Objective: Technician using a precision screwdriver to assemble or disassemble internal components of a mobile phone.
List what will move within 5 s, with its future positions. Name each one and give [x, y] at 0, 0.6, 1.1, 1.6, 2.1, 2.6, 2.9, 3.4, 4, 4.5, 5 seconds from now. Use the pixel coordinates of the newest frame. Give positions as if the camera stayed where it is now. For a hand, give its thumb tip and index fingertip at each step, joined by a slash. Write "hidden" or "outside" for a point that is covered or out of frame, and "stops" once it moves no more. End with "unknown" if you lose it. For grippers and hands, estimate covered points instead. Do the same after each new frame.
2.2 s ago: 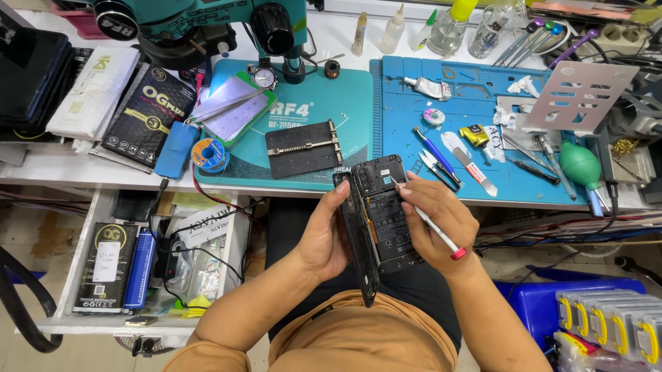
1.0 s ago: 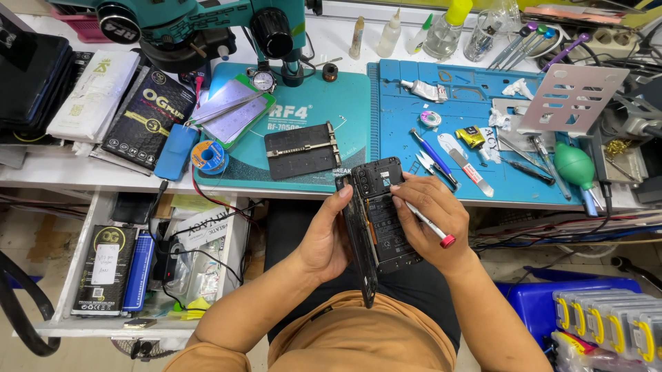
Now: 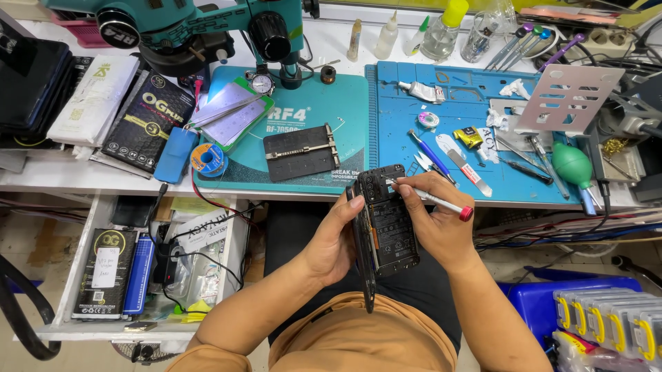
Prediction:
opened black smartphone: [383, 227] [384, 229] [386, 231] [412, 254] [408, 234] stops
silver precision screwdriver with red cap: [433, 199] [432, 200] [433, 202] [446, 205] [426, 176] [425, 176] [423, 177] [421, 176] [426, 178] [442, 154] [444, 155]
left hand: [361, 198]/[376, 172] [362, 200]/[377, 174] [364, 202]/[378, 176] [400, 218]/[408, 218] [393, 192]/[411, 206] [390, 191]/[408, 204] [390, 191]/[408, 204] [388, 190]/[406, 200] [388, 193]/[404, 205] stops
right hand: [403, 183]/[398, 181] [401, 183]/[396, 183] [404, 185]/[398, 185] [424, 209]/[436, 192] [417, 185]/[446, 148] [414, 178]/[418, 155] [421, 173]/[414, 155] [423, 175]/[420, 151] [417, 185]/[432, 151] [434, 154]/[460, 141] [434, 153]/[463, 140]

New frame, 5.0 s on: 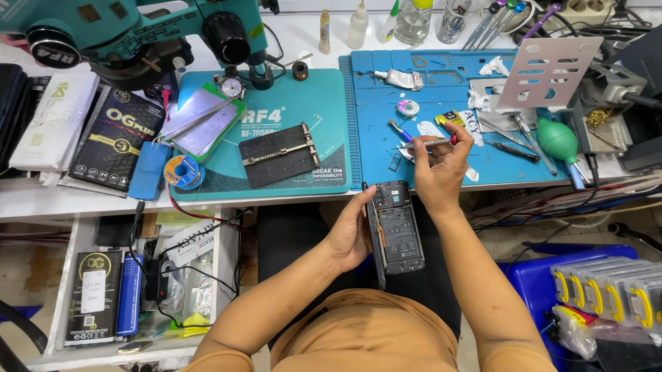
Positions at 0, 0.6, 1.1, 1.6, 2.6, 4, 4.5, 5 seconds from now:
opened black smartphone: [394, 230] [395, 229] [396, 229] [396, 229] [394, 231] [375, 224] [359, 218] [356, 217]
silver precision screwdriver with red cap: [428, 144] [430, 172] [424, 174] [424, 175] [390, 173] [435, 132] [423, 141] [425, 141]
left hand: [374, 187]/[394, 202] [376, 185]/[395, 201] [376, 186]/[395, 201] [374, 186]/[395, 201] [373, 186]/[396, 199] [343, 190]/[366, 197] [325, 181]/[347, 193] [322, 178]/[349, 189]
right hand: [419, 142]/[447, 126] [422, 167]/[451, 154] [416, 168]/[446, 154] [413, 170]/[444, 155] [389, 169]/[378, 148] [427, 131]/[449, 113] [416, 141]/[434, 123] [421, 139]/[443, 119]

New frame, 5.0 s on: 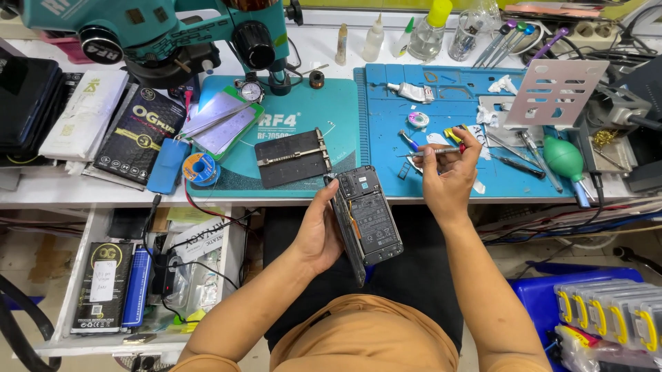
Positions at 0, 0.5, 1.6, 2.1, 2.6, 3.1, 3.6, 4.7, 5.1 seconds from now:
opened black smartphone: [366, 220] [365, 220] [367, 223] [383, 230] [395, 234] stops
silver precision screwdriver with red cap: [434, 152] [433, 156] [431, 160] [432, 176] [424, 181] [419, 179] [419, 176] [413, 131] [433, 152]
left hand: [336, 180]/[360, 193] [334, 182]/[358, 193] [337, 192]/[364, 200] [358, 191]/[380, 203] [373, 195]/[394, 206] [371, 197]/[391, 207] [370, 196]/[389, 206] stops
right hand: [431, 150]/[453, 132] [422, 152]/[455, 129] [421, 155]/[452, 135] [424, 174]/[453, 151] [420, 185]/[427, 160] [424, 176]/[417, 151] [421, 168]/[421, 144] [410, 131]/[424, 122] [429, 150]/[451, 137]

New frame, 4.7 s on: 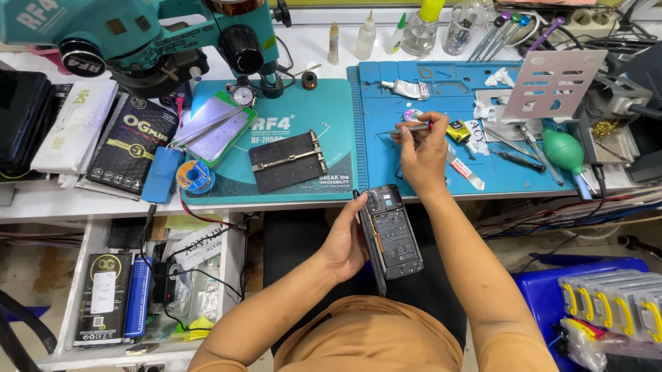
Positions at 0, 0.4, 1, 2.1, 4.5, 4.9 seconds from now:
silver precision screwdriver with red cap: [408, 129] [429, 151] [415, 183] [413, 194] hidden [418, 123]
right hand: [405, 129]/[419, 121] [424, 148]/[447, 135] [408, 182]/[426, 162] [404, 195]/[417, 174] unknown

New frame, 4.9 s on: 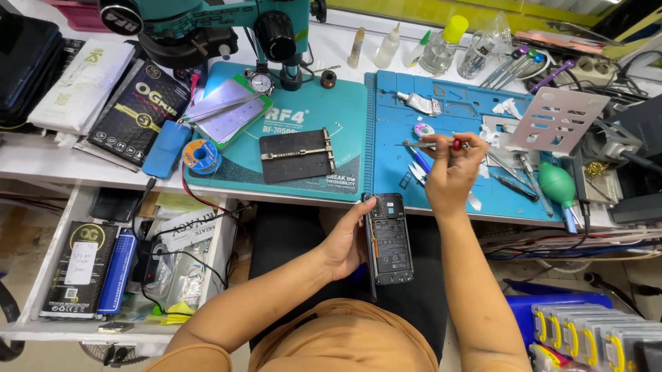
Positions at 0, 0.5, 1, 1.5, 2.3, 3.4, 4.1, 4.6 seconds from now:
silver precision screwdriver with red cap: [432, 145] [419, 142] [428, 162] [419, 195] [415, 198] [414, 200] [414, 203] [406, 211]
right hand: [444, 139]/[457, 137] [429, 138]/[438, 134] [442, 158]/[454, 155] [433, 192]/[447, 188] [426, 196]/[439, 191] [422, 197]/[436, 194] [417, 201]/[429, 199] [406, 210]/[415, 211]

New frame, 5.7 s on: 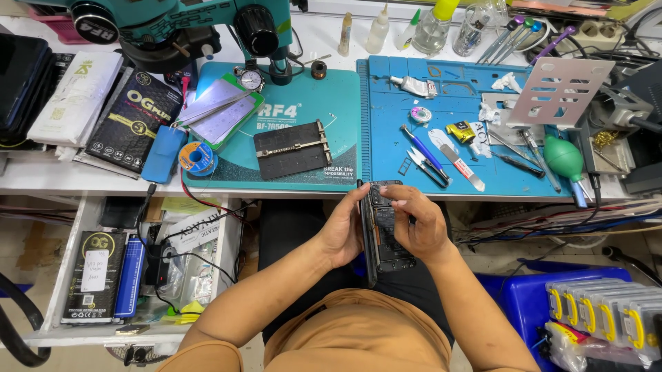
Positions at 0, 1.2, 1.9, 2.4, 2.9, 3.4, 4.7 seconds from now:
opened black smartphone: [386, 228] [385, 229] [406, 232] [411, 231] [411, 232] [410, 232] [377, 213]
silver precision screwdriver with red cap: [393, 199] [390, 192] [406, 181] [410, 175] [410, 173] [409, 174] [440, 138]
left hand: [366, 186]/[388, 201] [366, 186]/[389, 202] [391, 184]/[412, 204] [393, 182]/[415, 202] [393, 183]/[414, 202] [391, 185]/[413, 203] [351, 173]/[371, 186]
right hand: [392, 201]/[396, 204] [392, 192]/[397, 191] [406, 178]/[404, 159] [404, 168]/[402, 148] [405, 167]/[400, 149] [408, 169]/[405, 147] [435, 138]/[451, 128]

